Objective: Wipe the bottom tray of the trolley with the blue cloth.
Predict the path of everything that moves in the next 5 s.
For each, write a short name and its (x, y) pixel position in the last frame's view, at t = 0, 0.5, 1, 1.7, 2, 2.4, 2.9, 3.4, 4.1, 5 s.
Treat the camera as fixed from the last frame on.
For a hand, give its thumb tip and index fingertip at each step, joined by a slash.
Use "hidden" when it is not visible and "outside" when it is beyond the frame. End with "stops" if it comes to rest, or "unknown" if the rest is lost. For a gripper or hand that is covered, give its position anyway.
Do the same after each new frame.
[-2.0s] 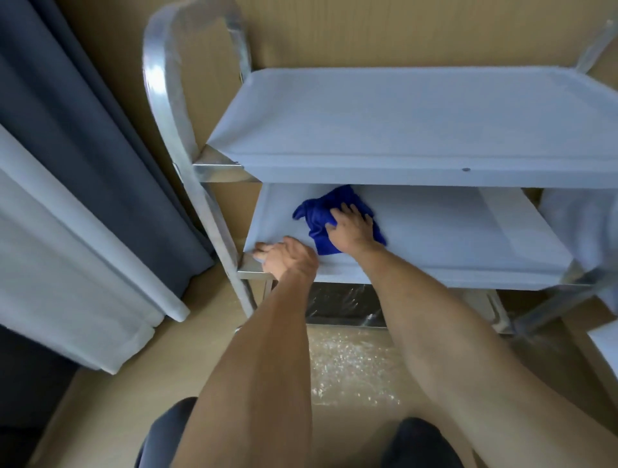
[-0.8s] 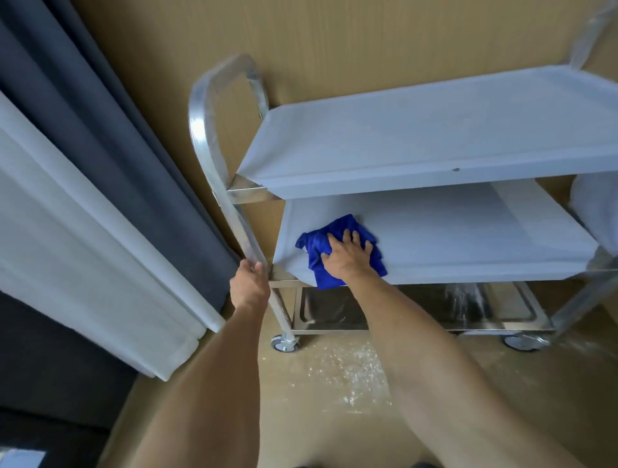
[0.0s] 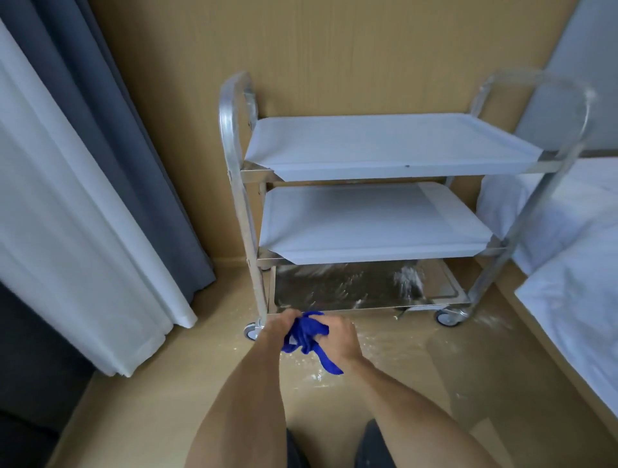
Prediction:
blue cloth: (309, 337) (319, 354) (344, 363) (318, 299) (320, 298) (289, 299) (314, 304) (364, 302) (346, 302) (305, 306)
left hand: (302, 321)/(296, 332) (307, 335)/(322, 326) (322, 336)/(321, 338) (277, 295)/(268, 300) (261, 286)/(259, 294) (258, 286)/(254, 295) (258, 287)/(253, 293) (259, 288)/(254, 293) (261, 287)/(252, 292) (264, 287)/(257, 295)
right hand: (318, 337)/(306, 323) (347, 337)/(333, 303) (358, 340)/(358, 339) (328, 293)/(331, 280) (309, 294)/(315, 280) (271, 313)/(270, 287) (300, 301)/(310, 288) (351, 294)/(365, 286) (335, 302)/(344, 290) (295, 319)/(299, 298)

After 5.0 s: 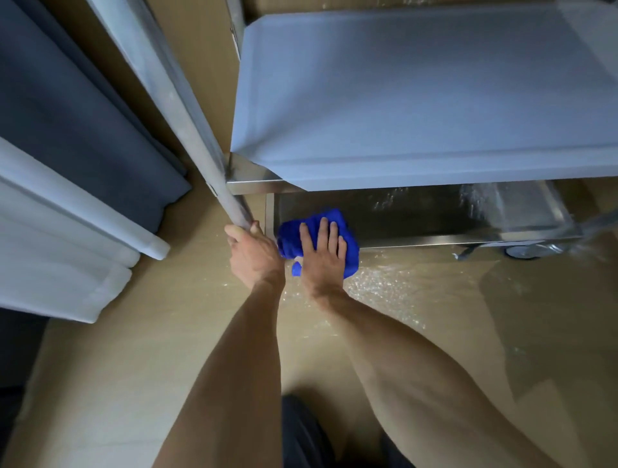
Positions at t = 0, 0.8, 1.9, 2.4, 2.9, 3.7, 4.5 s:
blue cloth: (319, 242) (304, 243) (396, 249) (376, 244) (443, 241) (509, 227) (438, 218)
left hand: (250, 224)/(239, 236) (250, 226)/(237, 235) (304, 265)/(300, 252) (304, 268)/(283, 243) (321, 271)/(287, 241) (416, 231)/(396, 216) (374, 221)/(345, 209)
right hand: (303, 262)/(308, 230) (289, 255)/(287, 225) (403, 231)/(427, 222) (352, 249)/(361, 223) (422, 236)/(436, 218) (489, 218)/(505, 204) (415, 204)/(425, 198)

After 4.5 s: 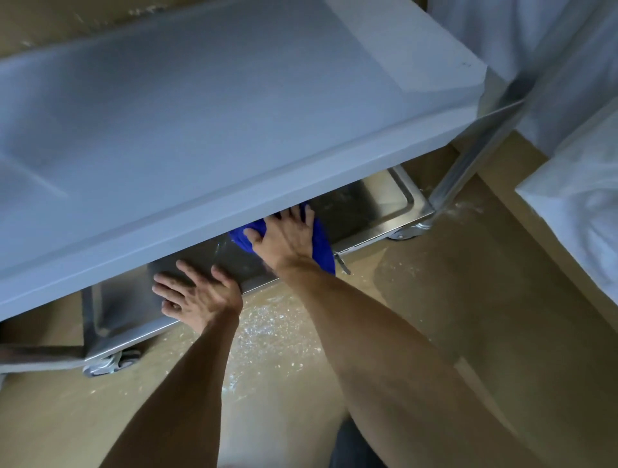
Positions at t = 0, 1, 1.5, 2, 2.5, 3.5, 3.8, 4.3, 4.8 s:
blue cloth: (288, 238) (399, 202) (331, 205) (355, 208) (270, 232) (400, 207) (360, 220) (295, 249) (120, 313)
left hand: (214, 270)/(179, 266) (223, 264)/(186, 262) (221, 264)/(185, 261) (223, 265)/(188, 262) (224, 267)/(187, 263) (223, 265)/(186, 261) (208, 262)/(179, 261) (31, 350)/(36, 362) (36, 350)/(42, 366)
right hand: (253, 235)/(269, 220) (383, 187)/(406, 173) (279, 196)/(297, 186) (332, 193)/(357, 175) (246, 231)/(262, 211) (389, 195)/(413, 188) (347, 220)/(366, 200) (272, 249)/(298, 223) (109, 330)/(131, 300)

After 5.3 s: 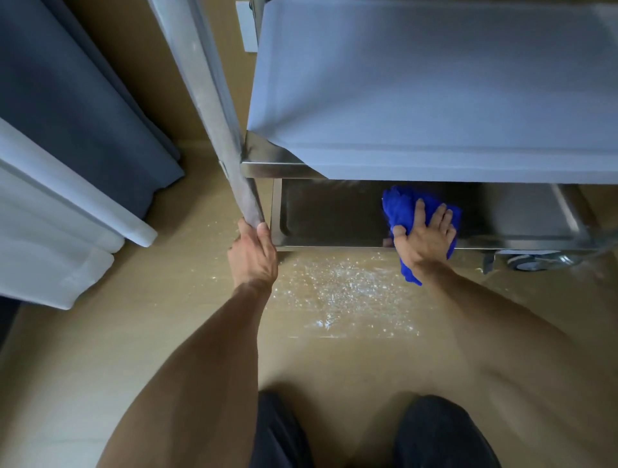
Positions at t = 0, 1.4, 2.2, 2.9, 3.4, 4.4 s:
blue cloth: (420, 227) (304, 210) (278, 217) (496, 239) (306, 232) (488, 246)
left hand: (258, 222)/(254, 231) (258, 223)/(252, 233) (263, 223)/(252, 231) (263, 225)/(254, 234) (262, 225)/(251, 232) (386, 264)/(369, 230)
right hand: (400, 227)/(423, 205) (295, 206)/(305, 190) (273, 225)/(273, 202) (471, 248)/(494, 236) (308, 256)/(295, 224) (465, 266)/(495, 241)

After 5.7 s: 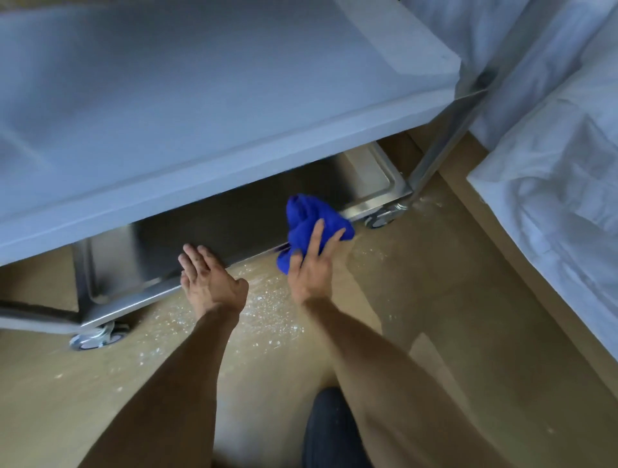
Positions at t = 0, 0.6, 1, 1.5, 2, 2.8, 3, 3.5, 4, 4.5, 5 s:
blue cloth: (312, 229) (297, 239) (116, 298) (244, 251) (126, 296) (311, 227) (279, 237) (373, 210) (399, 200) (236, 256) (267, 249)
left hand: (233, 281)/(198, 249) (38, 315)/(32, 328) (36, 316)/(41, 332) (37, 316)/(38, 330) (36, 318)/(41, 331) (222, 304)/(202, 286) (227, 288)/(208, 280) (253, 223)/(226, 200) (269, 225)/(247, 198) (166, 265)/(137, 239) (122, 286)/(95, 267)
right hand: (300, 252)/(307, 239) (280, 250)/(297, 231) (112, 327)/(92, 296) (247, 282)/(237, 244) (137, 319)/(108, 290) (306, 254)/(306, 218) (281, 266)/(275, 226) (350, 230)/(376, 201) (382, 203)/(404, 188) (238, 281)/(225, 248) (270, 271)/(264, 230)

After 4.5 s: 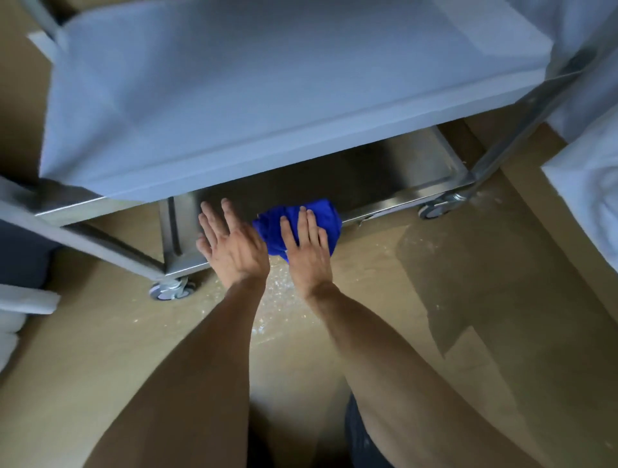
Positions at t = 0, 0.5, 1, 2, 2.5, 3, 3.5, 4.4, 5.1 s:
blue cloth: (298, 228) (327, 224) (451, 187) (197, 258) (213, 313) (226, 226) (149, 249) (198, 252) (269, 264)
left hand: (244, 227)/(221, 202) (207, 241)/(185, 223) (317, 216)/(303, 198) (127, 313)/(113, 304) (129, 306)/(116, 301) (108, 311)/(95, 304) (120, 292)/(85, 264) (165, 287)/(101, 262) (220, 277)/(218, 278)
right hand: (298, 251)/(290, 219) (327, 246)/(326, 206) (425, 211)/(455, 168) (197, 272)/(175, 243) (219, 317)/(206, 292) (207, 220)/(222, 205) (139, 280)/(134, 244) (196, 280)/(187, 236) (283, 264)/(281, 230)

